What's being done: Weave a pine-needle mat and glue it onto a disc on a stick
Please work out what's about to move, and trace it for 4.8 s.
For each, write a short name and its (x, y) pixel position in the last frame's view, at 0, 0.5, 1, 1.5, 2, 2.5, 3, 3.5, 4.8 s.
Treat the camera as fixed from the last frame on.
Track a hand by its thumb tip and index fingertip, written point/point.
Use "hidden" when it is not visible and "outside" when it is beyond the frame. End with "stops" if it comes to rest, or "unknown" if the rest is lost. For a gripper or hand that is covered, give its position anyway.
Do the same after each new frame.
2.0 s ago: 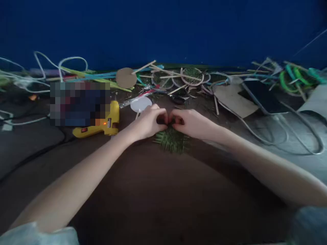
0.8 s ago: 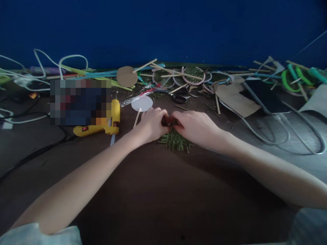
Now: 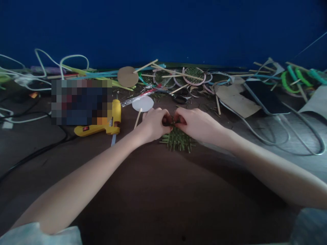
right hand: (179, 124)/(177, 123) (175, 120)/(174, 119) (175, 121)/(178, 120) (177, 122)/(179, 120) (179, 123)/(181, 121) (179, 124)/(182, 122) (180, 125)/(183, 123) (180, 125)/(183, 122) (183, 116)/(184, 114)

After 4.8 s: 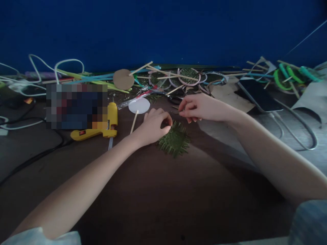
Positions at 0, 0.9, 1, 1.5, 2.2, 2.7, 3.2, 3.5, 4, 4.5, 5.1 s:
right hand: (180, 117)/(181, 115) (182, 129)/(188, 128) (181, 130)/(187, 128) (183, 133)/(191, 132) (181, 130)/(187, 131) (178, 131)/(183, 132) (180, 130)/(183, 128) (180, 131)/(183, 129) (177, 129)/(181, 128) stops

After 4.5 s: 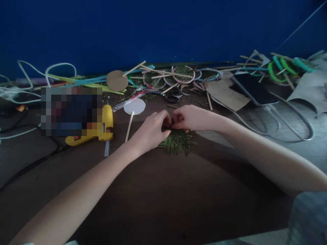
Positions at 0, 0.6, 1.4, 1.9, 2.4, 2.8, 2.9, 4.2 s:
right hand: (174, 128)/(177, 127) (174, 128)/(178, 127) (165, 118)/(164, 115) (173, 124)/(172, 120) (174, 124)/(171, 121) (175, 125)/(172, 121) (175, 124)/(171, 121) (171, 123)/(170, 121)

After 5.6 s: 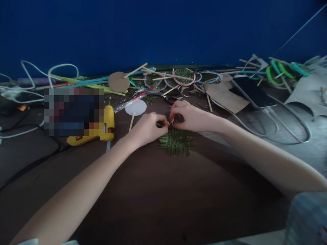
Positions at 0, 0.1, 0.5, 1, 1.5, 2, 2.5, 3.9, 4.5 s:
left hand: (165, 127)/(167, 129) (165, 127)/(167, 129) (165, 127)/(167, 129) (169, 131)/(169, 128) (168, 132)/(171, 129) (167, 131)/(171, 128) (170, 133)/(168, 128) (170, 133)/(172, 128) (172, 127)/(172, 129)
right hand: (175, 125)/(171, 123) (175, 125)/(171, 123) (174, 125)/(174, 125) (175, 128)/(176, 127) (168, 117)/(175, 120) (176, 126)/(179, 126) (178, 129)/(180, 125) (182, 127)/(183, 125) (169, 123)/(171, 120)

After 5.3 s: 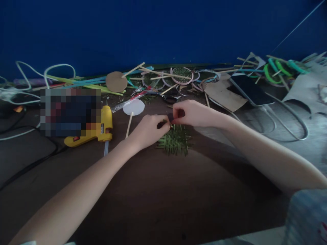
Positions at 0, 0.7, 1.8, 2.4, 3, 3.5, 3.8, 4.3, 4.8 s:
left hand: (168, 124)/(171, 130) (168, 124)/(170, 130) (166, 124)/(169, 129) (168, 128)/(173, 129) (168, 129)/(173, 128) (170, 133)/(171, 123) (170, 132)/(170, 125) (171, 132)/(171, 126) (171, 131)/(174, 127)
right hand: (173, 123)/(177, 121) (179, 123)/(174, 122) (178, 125)/(174, 127) (176, 125)/(176, 122) (176, 123)/(186, 126) (179, 129)/(185, 129) (179, 129)/(184, 128) (179, 128)/(186, 129) (180, 127)/(184, 126)

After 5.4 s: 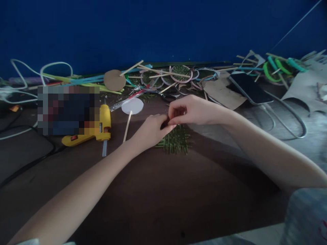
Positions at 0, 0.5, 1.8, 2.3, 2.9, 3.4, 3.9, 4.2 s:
right hand: (170, 124)/(173, 123) (174, 115)/(173, 114) (184, 121)/(178, 124) (180, 121)/(178, 124) (182, 124)/(177, 124) (178, 123)/(179, 125) stops

